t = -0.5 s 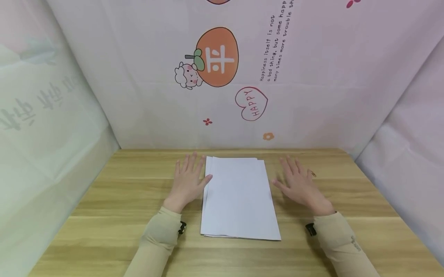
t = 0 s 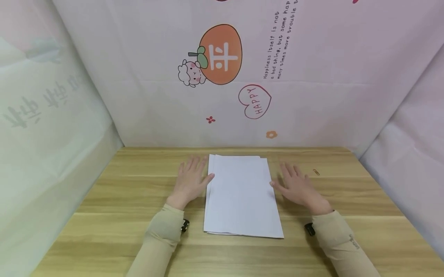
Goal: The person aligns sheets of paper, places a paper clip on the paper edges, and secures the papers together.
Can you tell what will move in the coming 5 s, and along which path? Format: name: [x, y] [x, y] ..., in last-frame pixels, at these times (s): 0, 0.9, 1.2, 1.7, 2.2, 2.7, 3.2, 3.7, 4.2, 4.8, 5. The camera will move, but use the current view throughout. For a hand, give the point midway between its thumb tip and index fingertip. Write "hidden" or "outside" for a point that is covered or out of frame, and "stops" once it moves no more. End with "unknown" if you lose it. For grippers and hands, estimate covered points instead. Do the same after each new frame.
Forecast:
left hand: [214, 166] [216, 175] [215, 178] [216, 179] [217, 179] stops
right hand: [281, 173] [272, 181] [272, 182] [271, 178] [271, 180] [272, 175] stops

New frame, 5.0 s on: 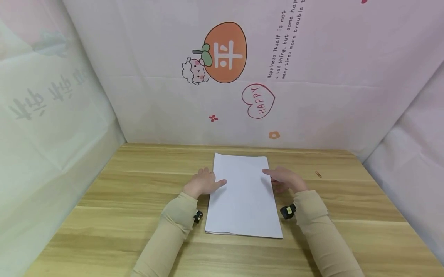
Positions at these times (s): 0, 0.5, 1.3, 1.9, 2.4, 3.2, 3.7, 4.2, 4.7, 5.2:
stack of white paper sheets: [243, 194] [243, 193] [244, 193] [244, 191] [245, 191] [244, 185] [242, 181] [242, 178] [241, 175] [241, 172]
left hand: [224, 179] [222, 176] [223, 170] [221, 170] [220, 175] [216, 173] [215, 170] [215, 168] [215, 165] [216, 161]
right hand: [271, 175] [271, 173] [270, 171] [268, 171] [270, 177] [269, 175] [270, 170] [270, 167] [271, 164] [272, 161]

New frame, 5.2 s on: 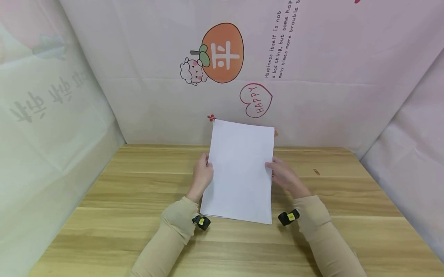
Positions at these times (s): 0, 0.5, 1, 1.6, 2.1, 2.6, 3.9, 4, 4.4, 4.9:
stack of white paper sheets: [240, 171] [241, 170] [241, 167] [241, 162] [241, 161] [241, 158] [241, 154] stops
left hand: [215, 160] [216, 159] [216, 158] [216, 155] [217, 154] [217, 152] stops
right hand: [271, 159] [272, 156] [272, 154] [273, 149] [273, 148] [274, 146] [271, 143] stops

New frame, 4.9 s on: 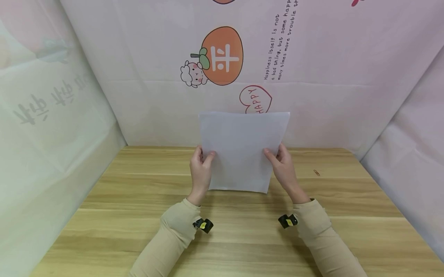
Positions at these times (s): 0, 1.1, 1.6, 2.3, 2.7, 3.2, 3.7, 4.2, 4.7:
left hand: [217, 151] [215, 151] [216, 152] [214, 160] [214, 163] [214, 161] [214, 160] [215, 164] [214, 166]
right hand: [270, 144] [268, 145] [268, 147] [266, 159] [267, 164] [267, 164] [266, 163] [264, 164] [265, 171]

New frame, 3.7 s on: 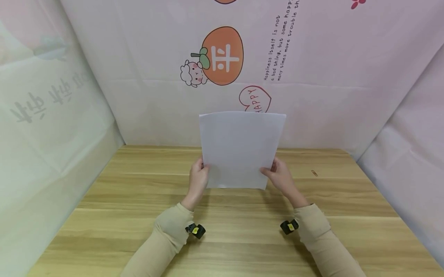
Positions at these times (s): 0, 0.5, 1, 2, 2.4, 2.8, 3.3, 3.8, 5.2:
left hand: [213, 160] [215, 164] [214, 166] [213, 169] [212, 169] [212, 165] [212, 160] [213, 160] [212, 155]
right hand: [265, 163] [263, 164] [264, 171] [265, 173] [264, 172] [264, 170] [262, 160] [264, 158] [263, 154]

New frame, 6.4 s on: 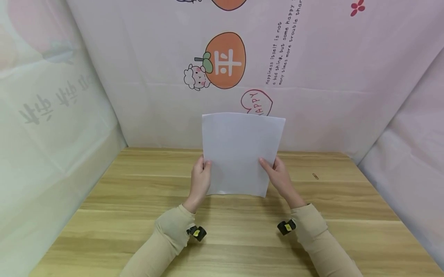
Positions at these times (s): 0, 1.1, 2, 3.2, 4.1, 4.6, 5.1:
left hand: [215, 157] [215, 156] [215, 153] [216, 151] [215, 148] stops
right hand: [265, 156] [266, 153] [268, 151] [271, 148] [270, 147] stops

